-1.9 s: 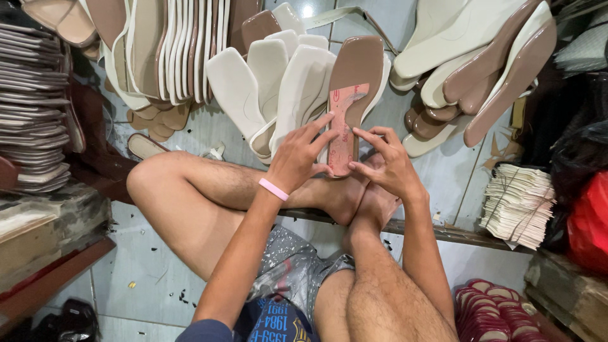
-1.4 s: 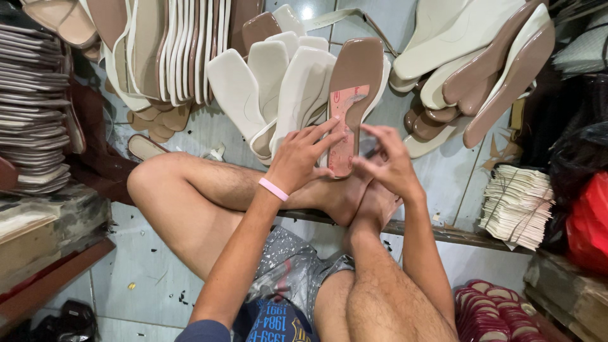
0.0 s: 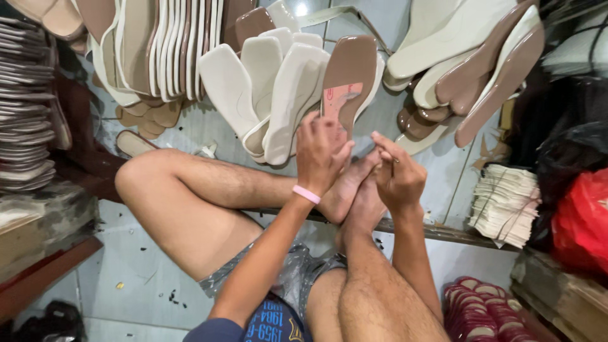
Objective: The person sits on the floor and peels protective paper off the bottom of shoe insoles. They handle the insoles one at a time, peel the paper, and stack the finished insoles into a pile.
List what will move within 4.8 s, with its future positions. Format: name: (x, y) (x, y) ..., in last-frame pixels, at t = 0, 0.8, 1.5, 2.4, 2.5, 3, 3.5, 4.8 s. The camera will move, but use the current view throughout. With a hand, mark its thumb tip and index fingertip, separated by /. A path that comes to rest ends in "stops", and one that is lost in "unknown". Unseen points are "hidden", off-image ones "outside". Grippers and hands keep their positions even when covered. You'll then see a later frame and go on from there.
pink paper template: (334, 109) (267, 114) (343, 146) (340, 138) (341, 137) (340, 135) (346, 140) (330, 123)
thin marking pen: (372, 141) hidden hidden hidden hidden hidden (379, 119) (391, 157)
glossy brown insole: (346, 95) (278, 97) (295, 69) stops
left hand: (350, 144)/(329, 122) (288, 137)/(254, 123) (322, 195)/(331, 152) (323, 183)/(334, 145) (324, 183)/(334, 145) (326, 169)/(328, 148) (327, 172)/(351, 112) (342, 144)/(323, 125)
right hand: (386, 149)/(382, 142) (397, 182)/(389, 173) (348, 186)/(364, 145) (343, 180)/(351, 138) (344, 181)/(350, 138) (348, 176)/(360, 133) (390, 135)/(386, 121) (414, 158)/(404, 154)

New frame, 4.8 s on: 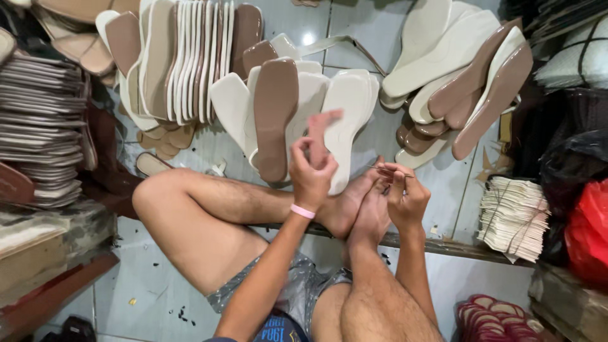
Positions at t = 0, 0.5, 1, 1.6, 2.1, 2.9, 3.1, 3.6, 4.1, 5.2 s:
pink paper template: (318, 138) (301, 137) (330, 148) (329, 144) (329, 144) (335, 140) (334, 142) (334, 144) (330, 145) (242, 116)
thin marking pen: (377, 168) (385, 166) hidden hidden hidden hidden hidden (359, 121) (338, 151) (370, 159)
cream insole: hidden (339, 122) (339, 122) (339, 122) (339, 122) (339, 122) (339, 122) (339, 122) (339, 122) (246, 100)
left hand: (330, 156)/(311, 140) (315, 158)/(298, 135) (314, 192)/(317, 143) (319, 190)/(320, 143) (318, 190)/(321, 143) (324, 166)/(334, 123) (320, 171)/(335, 126) (320, 177)/(342, 117) (322, 171)/(342, 115) (263, 136)/(237, 121)
right hand: (398, 168)/(389, 164) (410, 166)/(400, 166) (334, 187)/(343, 145) (331, 184)/(336, 141) (331, 183)/(335, 142) (398, 135)/(390, 132) (382, 131)/(377, 129) (369, 128)/(365, 123) (352, 164)/(344, 155) (383, 160)/(378, 156)

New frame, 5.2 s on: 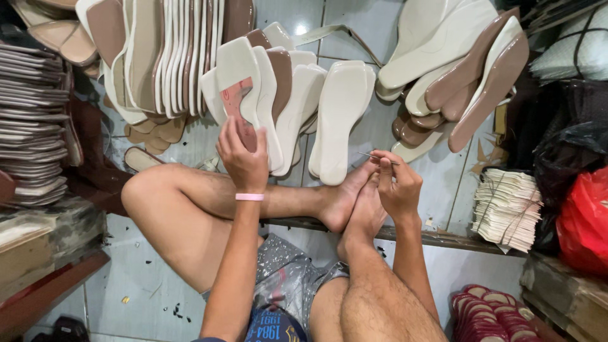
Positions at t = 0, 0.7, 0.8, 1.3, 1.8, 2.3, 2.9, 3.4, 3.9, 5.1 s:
pink paper template: (237, 110) (327, 136) (332, 142) (332, 143) (331, 139) stops
thin marking pen: (369, 155) hidden hidden hidden hidden hidden (371, 140) (357, 118) hidden hidden
left hand: (259, 132)/(232, 116) (339, 156)/(313, 140) (358, 173)/(319, 144) (322, 187)/(325, 150) (324, 187)/(324, 150) (325, 187)/(325, 151) (323, 176)/(328, 125) stops
right hand: (383, 156)/(378, 152) (381, 152)/(377, 151) (363, 155)/(363, 148) (335, 193)/(342, 141) (335, 189)/(341, 140) (334, 189)/(341, 139) (383, 130)/(378, 128) (368, 126)/(364, 119) (357, 144)/(361, 129) (336, 149)/(337, 128)

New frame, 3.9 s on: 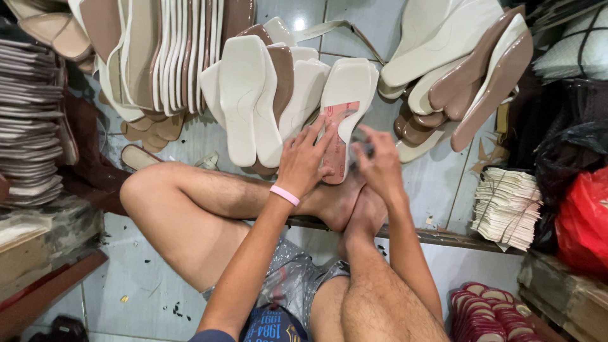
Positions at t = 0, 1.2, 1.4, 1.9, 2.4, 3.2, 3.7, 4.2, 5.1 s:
pink paper template: (336, 139) (335, 139) (333, 139) (338, 139) (337, 142) (334, 127) (242, 112) (242, 114) (330, 138)
thin marking pen: hidden hidden hidden hidden (363, 117) (374, 148) (377, 155) (373, 155) hidden
cream insole: (344, 117) (344, 117) (344, 117) (344, 117) (344, 117) (343, 118) (243, 100) (240, 98) (249, 105)
left hand: (330, 174)/(335, 124) (328, 174)/(333, 123) (330, 173)/(332, 121) (324, 168)/(337, 119) (328, 176)/(343, 119) (347, 153)/(330, 126) (257, 139)/(245, 118) (261, 139)/(238, 122) (333, 156)/(319, 132)
right hand: (360, 144)/(363, 130) (339, 149)/(339, 128) (339, 149)/(339, 128) (394, 122)/(384, 124) (373, 126)/(371, 120) (393, 150)/(386, 146) (393, 153)/(386, 150) (391, 154)/(384, 150) (338, 182)/(349, 145)

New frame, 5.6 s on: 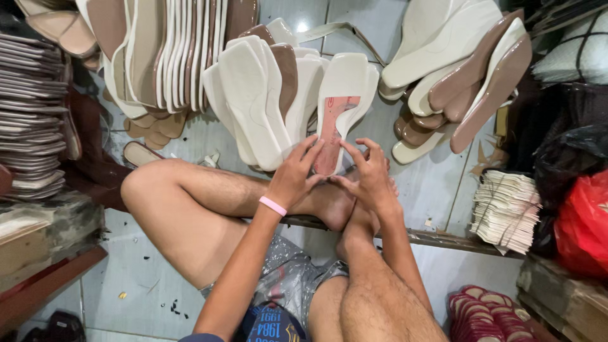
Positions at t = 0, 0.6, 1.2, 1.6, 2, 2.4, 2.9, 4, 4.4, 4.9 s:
pink paper template: (331, 133) (327, 132) (328, 134) (328, 133) (330, 132) (329, 133) (330, 135) (242, 106) (322, 124) (333, 129)
thin marking pen: hidden hidden hidden hidden hidden (363, 109) (346, 116) (370, 145) hidden hidden
cream insole: (340, 109) (340, 109) (340, 109) (340, 109) (340, 109) (340, 109) (340, 109) (269, 83) (280, 97) (280, 97)
left hand: (323, 179)/(323, 140) (319, 180)/(321, 143) (318, 179)/(322, 145) (320, 159)/(321, 143) (318, 157)/(322, 135) (316, 162)/(329, 114) (319, 167)/(334, 111) (262, 133)/(242, 118) (342, 157)/(315, 115) (337, 167)/(316, 122)
right hand: (333, 179)/(343, 141) (332, 180)/(339, 136) (331, 182)/(341, 138) (331, 183)/(340, 136) (363, 137)/(374, 122) (370, 122)/(366, 113) (352, 126)/(348, 117) (387, 146)/(381, 144) (370, 153)/(367, 148) (341, 176)/(350, 136)

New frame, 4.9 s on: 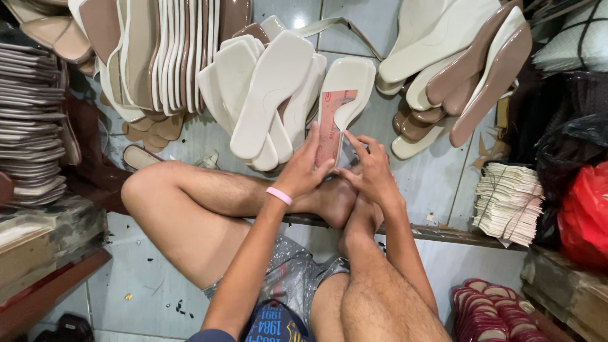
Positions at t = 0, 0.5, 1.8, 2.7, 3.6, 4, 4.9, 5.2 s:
pink paper template: (330, 126) (330, 129) (331, 126) (335, 132) (222, 97) (333, 122) (333, 131) (331, 133)
cream insole: (342, 109) (342, 109) (342, 109) (342, 109) (246, 87) (253, 93) stops
left hand: (334, 164)/(312, 119) (316, 171)/(325, 129) (324, 146)/(330, 118) (321, 155)/(338, 109) (239, 128)/(225, 115) (338, 144)/(326, 126) (318, 177)/(323, 136) (319, 174)/(325, 144)
right hand: (338, 173)/(346, 132) (333, 174)/(341, 133) (389, 120)/(383, 120) (373, 149)/(366, 142) (391, 143)/(386, 142) (370, 146)/(371, 138) (339, 175)/(344, 128) (338, 173)/(341, 129)

